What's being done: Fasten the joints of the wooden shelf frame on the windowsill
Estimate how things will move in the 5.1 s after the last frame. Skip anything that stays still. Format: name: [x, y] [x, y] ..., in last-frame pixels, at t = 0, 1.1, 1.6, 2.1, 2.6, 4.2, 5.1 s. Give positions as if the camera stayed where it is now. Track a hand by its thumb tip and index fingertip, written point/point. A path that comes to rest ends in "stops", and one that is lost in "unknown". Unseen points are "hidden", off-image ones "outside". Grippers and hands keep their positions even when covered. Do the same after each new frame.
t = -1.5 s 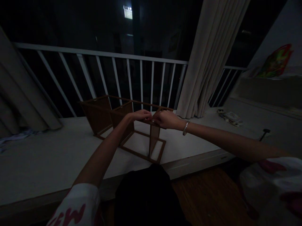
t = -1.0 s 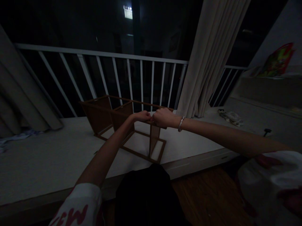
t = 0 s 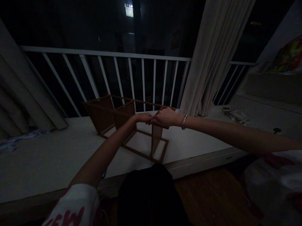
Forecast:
right hand: [153, 122]/[158, 119] [155, 122]/[158, 120] [154, 122]/[159, 120] [155, 123]/[159, 121] [158, 123]/[158, 121] [155, 121]/[159, 120] [156, 120]/[161, 124]

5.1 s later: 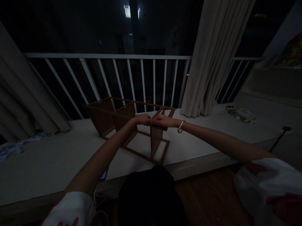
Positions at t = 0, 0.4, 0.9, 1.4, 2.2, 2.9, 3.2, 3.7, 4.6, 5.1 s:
left hand: [154, 121]/[149, 125] [153, 122]/[148, 125] [151, 120]/[148, 125] [151, 118]/[149, 122] [154, 112]/[149, 122] [152, 119]/[149, 122] [152, 119]/[148, 123] [151, 117]/[148, 122] [150, 134]/[155, 127] unknown

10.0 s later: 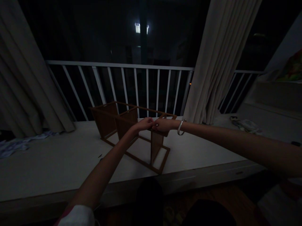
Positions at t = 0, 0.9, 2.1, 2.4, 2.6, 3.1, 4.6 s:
left hand: [155, 125]/[154, 125] [151, 127]/[153, 127] [166, 134]/[164, 132] [165, 134]/[164, 132] [165, 135]/[164, 133] [168, 138]/[162, 133] [155, 127]/[159, 129]
right hand: [155, 129]/[156, 131] [158, 122]/[159, 126] [155, 128]/[152, 126] [155, 129]/[152, 126] [155, 130]/[152, 127] [156, 128]/[152, 124] [154, 125]/[154, 126]

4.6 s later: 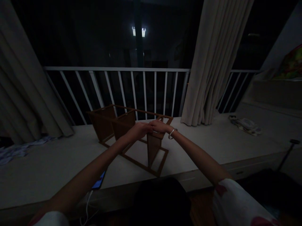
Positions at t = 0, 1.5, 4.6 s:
left hand: [149, 131]/[153, 133] [142, 128]/[145, 128] [150, 132]/[151, 131]

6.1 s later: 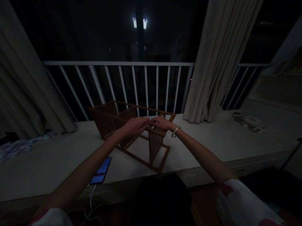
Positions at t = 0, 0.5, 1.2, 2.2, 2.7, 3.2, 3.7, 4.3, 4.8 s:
left hand: [148, 123]/[149, 126] [149, 121]/[151, 123] [149, 122]/[151, 123] [151, 127]/[151, 127] [151, 128]/[150, 128] stops
right hand: [151, 124]/[151, 126] [150, 124]/[151, 126] [151, 124]/[152, 126] [150, 121]/[148, 120] [149, 127]/[151, 124] stops

